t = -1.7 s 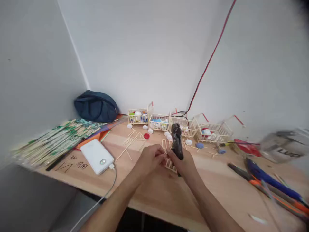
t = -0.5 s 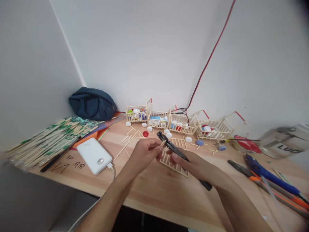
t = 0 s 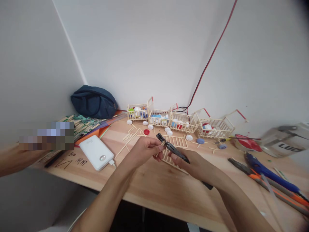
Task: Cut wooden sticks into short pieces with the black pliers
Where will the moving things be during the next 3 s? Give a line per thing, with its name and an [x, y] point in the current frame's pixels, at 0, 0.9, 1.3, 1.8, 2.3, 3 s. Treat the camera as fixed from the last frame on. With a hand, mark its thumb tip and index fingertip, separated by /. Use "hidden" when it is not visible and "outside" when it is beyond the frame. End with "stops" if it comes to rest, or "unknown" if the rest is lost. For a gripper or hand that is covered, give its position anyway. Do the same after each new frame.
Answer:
black pliers: [177, 153] [174, 155] [175, 156] [172, 155] [196, 144] [201, 145]
short wooden stick: [163, 144] [160, 149] [161, 149] [158, 149] hidden hidden
left hand: [167, 147]/[166, 152] [163, 151]/[164, 157] [163, 152]/[166, 156] [160, 151]/[160, 156] [144, 144]/[144, 148] [156, 145]/[157, 147]
right hand: [173, 156]/[171, 161] [171, 159]/[173, 167] [171, 160]/[171, 167] [168, 157]/[172, 166] [195, 140]/[186, 144] [199, 141]/[190, 145]

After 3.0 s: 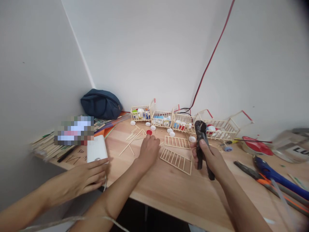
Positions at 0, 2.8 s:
left hand: [158, 145]/[159, 147] [84, 180]/[62, 165]

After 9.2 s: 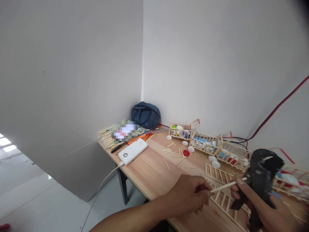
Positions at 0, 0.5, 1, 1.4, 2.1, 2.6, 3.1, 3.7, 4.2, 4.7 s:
black pliers: [260, 184] [252, 187] [244, 186] [233, 181] [227, 172] [225, 172] [229, 174] [223, 172] [207, 164] [197, 155]
long wooden stick: [227, 186] [226, 209] [218, 211] [206, 209] [199, 208] [195, 210] [193, 200] [193, 188] [186, 178] [182, 174]
left hand: [211, 196]/[215, 198] [171, 155]/[171, 155] [169, 152]/[170, 153] [172, 151]/[174, 152] [217, 176]/[207, 179] [215, 182]/[207, 183] [209, 188]/[206, 189] [200, 184]/[196, 187] [189, 177]/[186, 181] [183, 177]/[179, 178]
right hand: [232, 181]/[235, 186] [230, 184]/[234, 193] [225, 183]/[225, 189] [218, 175]/[218, 184] [214, 173]/[211, 171] [212, 175]/[211, 179] [214, 175]/[214, 181] [209, 173]/[209, 180] [197, 167]/[197, 172] [194, 164]/[193, 167]

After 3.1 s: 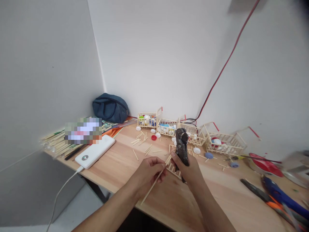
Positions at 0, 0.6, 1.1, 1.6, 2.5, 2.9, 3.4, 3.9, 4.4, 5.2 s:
black pliers: [182, 150] [178, 149] [166, 146] [160, 140] [164, 166] [160, 167] [161, 167] [161, 168] [162, 169] [154, 164]
long wooden stick: [156, 181] [156, 170] [150, 163] [147, 161] [146, 154] [150, 154] [151, 156] [152, 158] [152, 158] [143, 156]
left hand: [168, 166]/[166, 167] [161, 165]/[158, 168] [152, 162]/[149, 166] [147, 163]/[144, 166] [146, 154]/[145, 158] [150, 158]/[147, 159] [151, 160]/[149, 160] [152, 162]/[149, 162] [151, 163]/[151, 162] [143, 160]/[145, 167]
right hand: [172, 153]/[173, 159] [167, 153]/[169, 159] [158, 151]/[159, 155] [158, 149]/[158, 152] [162, 174]/[161, 167] [159, 174]/[156, 167] [159, 174]/[156, 167] [158, 175]/[159, 175] [158, 173]/[159, 174] [151, 168]/[154, 177]

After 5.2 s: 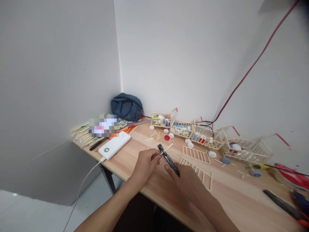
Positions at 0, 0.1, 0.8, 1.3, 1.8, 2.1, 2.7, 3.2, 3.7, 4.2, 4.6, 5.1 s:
black pliers: [170, 162] [170, 162] [168, 161] [185, 162] [189, 158] [191, 159] [189, 158] [186, 157] [188, 156] [188, 153] stops
long wooden stick: [160, 153] [160, 154] [157, 156] [150, 147] [140, 143] [138, 142] [167, 181] [171, 169] [164, 174] [163, 169] [168, 178] [169, 177]
short wooden stick piece: hidden hidden hidden hidden hidden hidden [179, 166] [175, 165] [174, 165] [173, 162] [175, 165] [178, 164]
left hand: [160, 157]/[162, 163] [159, 157]/[161, 164] [158, 158]/[158, 165] [152, 148]/[155, 150] [145, 145]/[145, 146] [144, 142]/[146, 144] [183, 170]/[184, 175] [179, 167]/[178, 174] [146, 139]/[148, 140] [171, 155]/[170, 158] [179, 165]/[177, 169] [181, 169]/[179, 170]
right hand: [168, 165]/[169, 174] [166, 164]/[169, 175] [166, 165]/[168, 175] [178, 156]/[176, 165] [183, 154]/[176, 155] [184, 154]/[179, 157] [181, 161]/[179, 163] [177, 161]/[178, 167] [179, 157]/[179, 165] [179, 155]/[179, 161] [180, 157]/[179, 162] [181, 157]/[181, 162]

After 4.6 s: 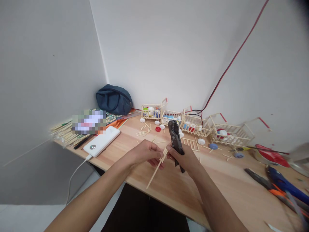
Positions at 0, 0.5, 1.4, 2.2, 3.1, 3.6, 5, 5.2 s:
black pliers: [176, 142] [178, 141] [182, 140] [180, 139] [165, 131] [161, 129] [184, 163] [189, 162]
long wooden stick: [156, 169] [157, 168] [160, 164] [157, 165] [149, 148] [146, 143] [152, 135] [154, 135]
short wooden stick piece: [164, 155] [166, 154] [167, 149] [166, 153] [155, 142] [151, 139] hidden hidden
left hand: [167, 155]/[165, 159] [169, 159]/[167, 160] [168, 155]/[167, 156] [165, 161]/[165, 161] [154, 148]/[153, 151] [148, 145]/[147, 145] [153, 137]/[151, 140] [155, 137]/[152, 140]
right hand: [168, 147]/[168, 152] [169, 148]/[170, 152] [172, 147]/[171, 145] [171, 146]/[172, 149] [161, 137]/[163, 140] [157, 135]/[157, 136] [187, 168]/[186, 157] [194, 168]/[191, 160]

